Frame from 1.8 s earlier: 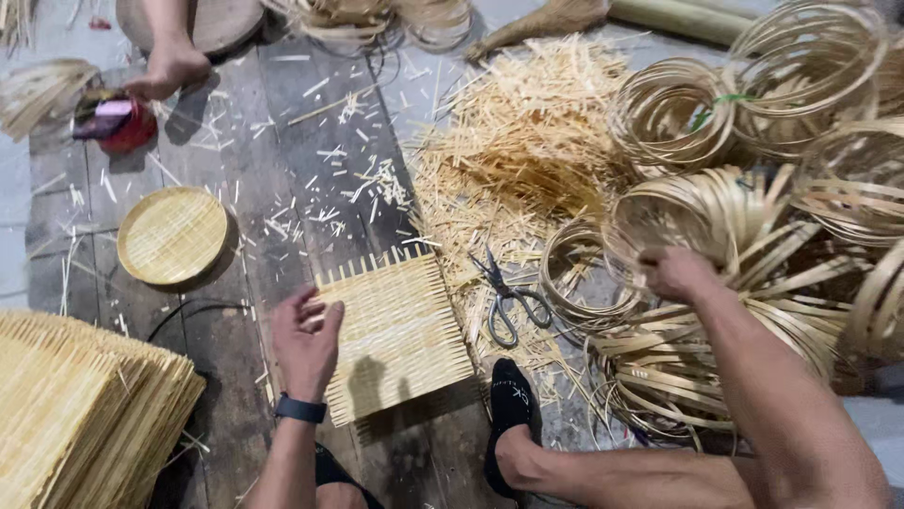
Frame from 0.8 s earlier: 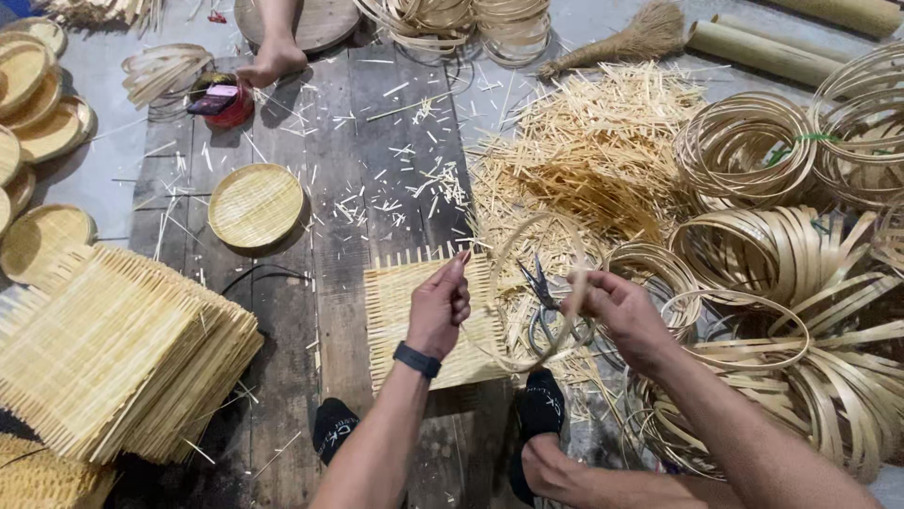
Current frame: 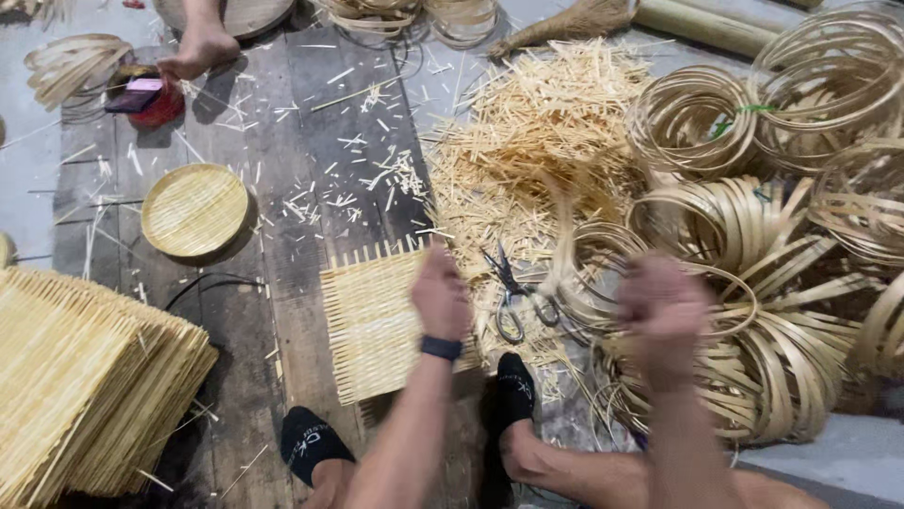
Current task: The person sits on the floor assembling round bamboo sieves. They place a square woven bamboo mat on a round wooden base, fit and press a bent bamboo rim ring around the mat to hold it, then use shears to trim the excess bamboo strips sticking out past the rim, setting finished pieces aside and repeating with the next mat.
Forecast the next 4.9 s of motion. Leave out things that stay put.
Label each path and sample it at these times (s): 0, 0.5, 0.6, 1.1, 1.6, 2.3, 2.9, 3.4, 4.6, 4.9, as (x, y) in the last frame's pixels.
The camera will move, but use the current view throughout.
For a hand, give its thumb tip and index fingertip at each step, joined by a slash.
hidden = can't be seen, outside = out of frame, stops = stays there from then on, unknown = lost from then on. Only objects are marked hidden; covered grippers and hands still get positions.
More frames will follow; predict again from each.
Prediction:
woven bamboo mat: (391, 322) (391, 322) (391, 322) (391, 322) (391, 322) (391, 322) (421, 297) (409, 318) stops
bamboo rim ring: (530, 247) (429, 275) (429, 269) (409, 291) (401, 316) (409, 315) (414, 310) (408, 316) (407, 317) (408, 308)
left hand: (438, 249)/(445, 239) (344, 272)/(357, 260) (345, 276)/(360, 268) (334, 265)/(346, 281) (346, 320)/(337, 311) (354, 319)/(348, 316) (390, 266)/(389, 258) (388, 264)/(394, 264) (405, 371)/(406, 355) (439, 318)/(393, 271)
right hand: (652, 271)/(627, 275) (531, 229)/(502, 235) (498, 220)/(475, 242) (479, 259)/(471, 264) (449, 297)/(453, 288) (451, 294)/(457, 288) (390, 379)/(382, 329) (401, 273)/(395, 262) (513, 320)/(528, 297) (518, 323)/(535, 305)

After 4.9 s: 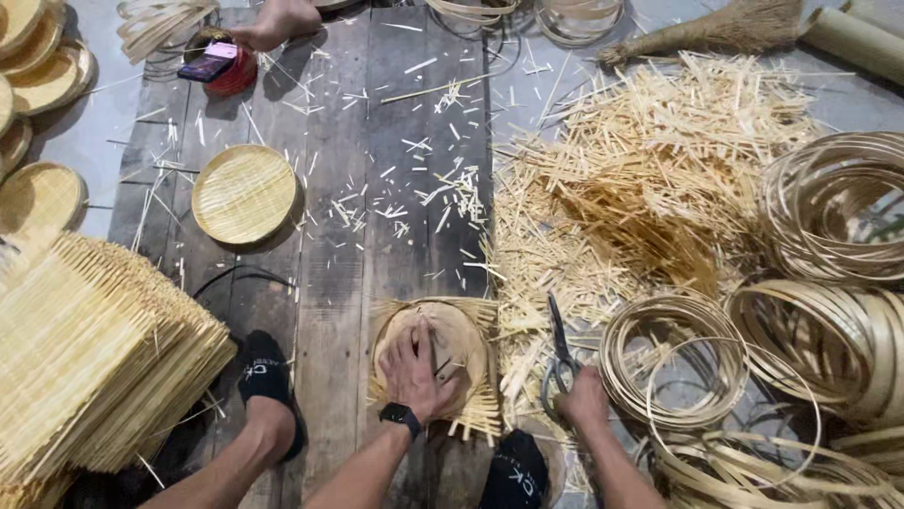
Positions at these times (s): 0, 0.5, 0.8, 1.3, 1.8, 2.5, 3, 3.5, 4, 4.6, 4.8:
woven bamboo mat: (435, 365) (437, 359) (437, 349) (453, 358) (450, 367) (448, 365) (454, 361) (455, 353) (456, 357) (459, 347) (456, 343)
bamboo rim ring: (432, 359) (434, 356) (436, 350) (452, 357) (451, 363) (454, 365) (456, 364) (455, 356) (457, 360) (458, 351) (455, 347)
round wooden base: (432, 353) (434, 352) (436, 349) (454, 354) (455, 364) (454, 362) (456, 362) (456, 356) (458, 360) (458, 351) (455, 347)
metal shears: (562, 359) (554, 362) (516, 371) (533, 354) (522, 342) (533, 336) (520, 333) (534, 334) (536, 337) (532, 334) (531, 328)
left hand: (464, 376)/(424, 314) (457, 398)/(441, 318) (456, 372)/(436, 321) (462, 375)/(441, 314) (449, 375)/(460, 321) (484, 380)/(477, 325) (471, 401)/(494, 359) (483, 391)/(463, 329) (470, 403)/(480, 341) (494, 373)/(464, 317) (486, 379)/(466, 320)
right hand: (557, 388)/(583, 371) (538, 375)/(524, 391) (500, 385)/(505, 409) (541, 369)/(562, 365) (533, 359)/(556, 344) (541, 349)/(558, 337) (550, 353)/(563, 342) (553, 342)/(557, 335) (542, 358)/(562, 340) (553, 350)/(559, 346) (542, 350)/(564, 335)

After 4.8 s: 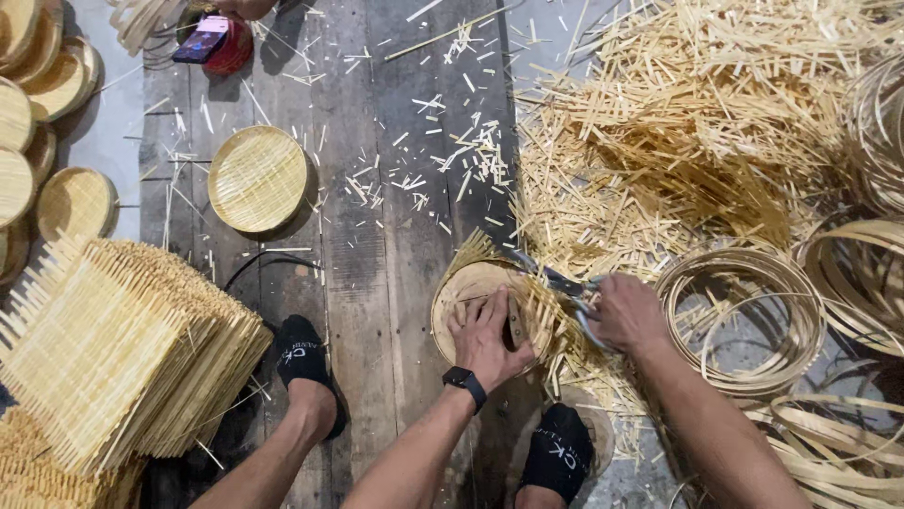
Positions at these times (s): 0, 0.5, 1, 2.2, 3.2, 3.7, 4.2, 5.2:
woven bamboo mat: (490, 312) (488, 320) (478, 330) (460, 319) (495, 342) (490, 335) (490, 331) (476, 298)
bamboo rim ring: (490, 317) (488, 320) (478, 330) (460, 319) (495, 342) (490, 335) (490, 331) (477, 301)
round wooden base: (490, 317) (488, 320) (478, 330) (457, 321) (495, 346) (489, 336) (491, 328) (497, 307)
metal shears: (572, 290) (549, 285) (543, 286) (633, 278) (579, 278) stops
clump of bamboo trimmings: hidden hidden (573, 334) (590, 224) (676, 131) stops
left hand: (525, 348)/(500, 287) (510, 354)/(516, 307) (486, 377)/(512, 341) (488, 332)/(476, 299) (494, 283)/(486, 281) (441, 308)/(438, 307) (433, 314)/(439, 314) (444, 313)/(449, 301)
right hand: (585, 312)/(610, 295) (564, 303)/(591, 279) (575, 296)/(587, 288) (619, 282)/(639, 279) (536, 320)/(540, 323) (545, 335)/(547, 333) (543, 338)/(538, 341) (473, 349)/(514, 287)

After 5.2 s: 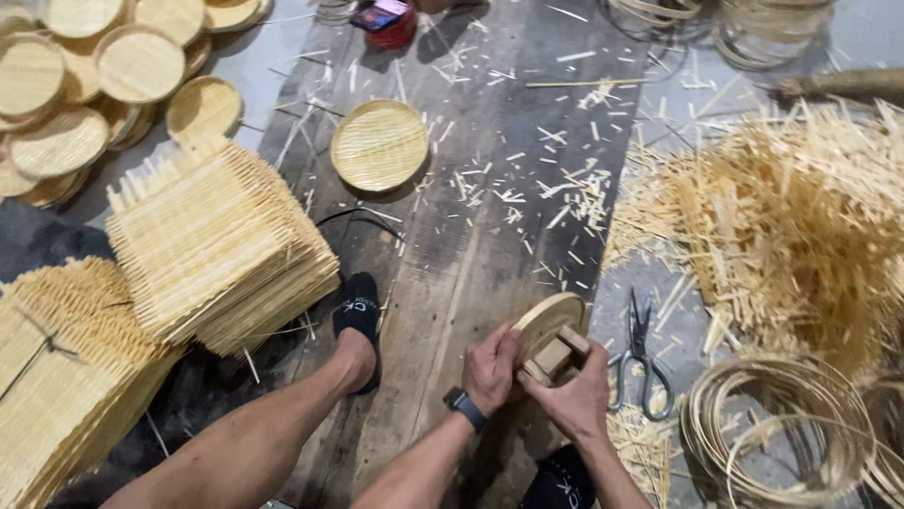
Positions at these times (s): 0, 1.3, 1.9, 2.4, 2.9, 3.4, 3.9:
woven bamboo mat: (544, 332) (390, 138) (376, 139) stops
bamboo rim ring: (544, 335) (390, 138) (376, 139) stops
round wooden base: (552, 348) (554, 359) (557, 357) (514, 324) stops
woven bamboo mat: (198, 238) (198, 238) (198, 238) (189, 201) (222, 223) (221, 226) (147, 146)
left hand: (508, 335)/(511, 325) (398, 206)/(401, 181) (350, 201)/(346, 149) (190, 235)/(198, 229) (283, 309)/(265, 258) (247, 313)/(227, 244) (82, 202)/(96, 181)
right hand: (524, 377)/(579, 336) (607, 340)/(604, 330) (608, 346)/(608, 341) (547, 375)/(540, 363) (584, 391)/(575, 387) (570, 399)/(559, 398) (573, 398)/(565, 401)

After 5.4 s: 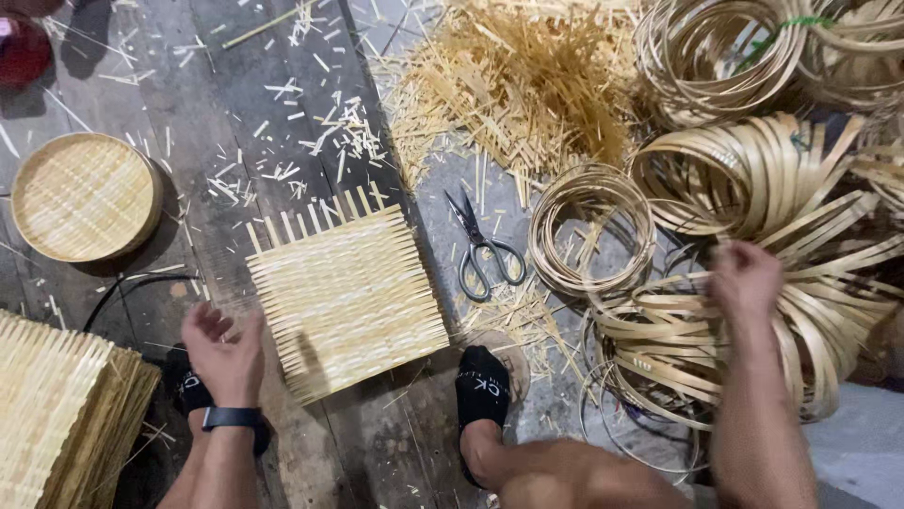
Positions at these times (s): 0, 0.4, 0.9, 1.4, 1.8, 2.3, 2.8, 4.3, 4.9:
woven bamboo mat: (347, 300) (347, 300) (347, 300) (347, 300) (347, 300) (347, 300) (347, 300) (350, 293) (369, 281)
bamboo rim ring: (661, 269) (621, 250) (389, 274) (347, 248) (359, 280) (367, 281) (369, 282) (362, 296) (374, 280)
left hand: (256, 312)/(203, 303) (430, 253)/(439, 227) (261, 238)/(277, 257) (249, 262)/(264, 263) (296, 294)/(289, 289) (299, 294)/(292, 292) (305, 300)/(300, 296) (327, 229)/(327, 247) (356, 311)/(355, 290)
right hand: (727, 248)/(737, 246) (686, 178)/(676, 152) (450, 162)/(437, 192) (426, 206)/(425, 193) (406, 247)/(410, 234) (412, 252)/(419, 242) (415, 254)/(420, 248) (367, 224)/(374, 233) (503, 277)/(510, 262)

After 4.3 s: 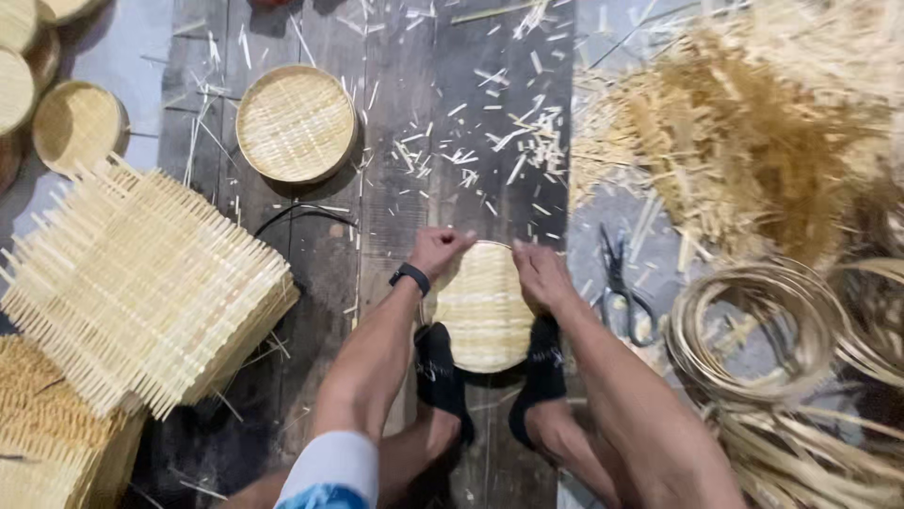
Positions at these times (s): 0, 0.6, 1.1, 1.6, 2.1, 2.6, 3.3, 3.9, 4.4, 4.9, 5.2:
round wooden base: hidden (504, 307) (477, 307) (501, 307) (506, 311) (514, 319) (522, 320) (512, 308) (518, 311) (511, 310) (518, 309)
metal shears: (619, 287) (619, 287) (610, 284) (603, 322) (586, 305) (578, 297) (575, 289) (589, 289) (575, 289) stops
woven bamboo mat: (483, 305) (521, 308) (483, 312) (504, 312) (509, 314) (513, 323) (523, 317) (516, 305) (521, 309) (515, 306) (523, 306)
bamboo rim ring: (483, 305) (513, 304) (478, 309) (499, 309) (505, 311) (511, 319) (520, 319) (510, 308) (517, 311) (510, 309) (518, 309)
left hand: (475, 231)/(466, 245) (483, 325)/(493, 307) (509, 339)/(466, 278) (528, 335)/(510, 289) (532, 330)/(487, 274) (524, 352)/(517, 277) (527, 353)/(517, 281) (542, 316)/(475, 278) (533, 340)/(496, 268) (531, 345)/(509, 267) (546, 342)/(514, 274)
right hand: (517, 241)/(517, 251) (631, 344)/(640, 331) (604, 325)/(621, 302) (595, 342)/(618, 322) (588, 315)/(610, 298) (596, 309)/(613, 294) (602, 305)/(619, 290) (603, 304)/(620, 286) (600, 302)/(615, 297) (598, 297)/(608, 284) (600, 304)/(617, 286)

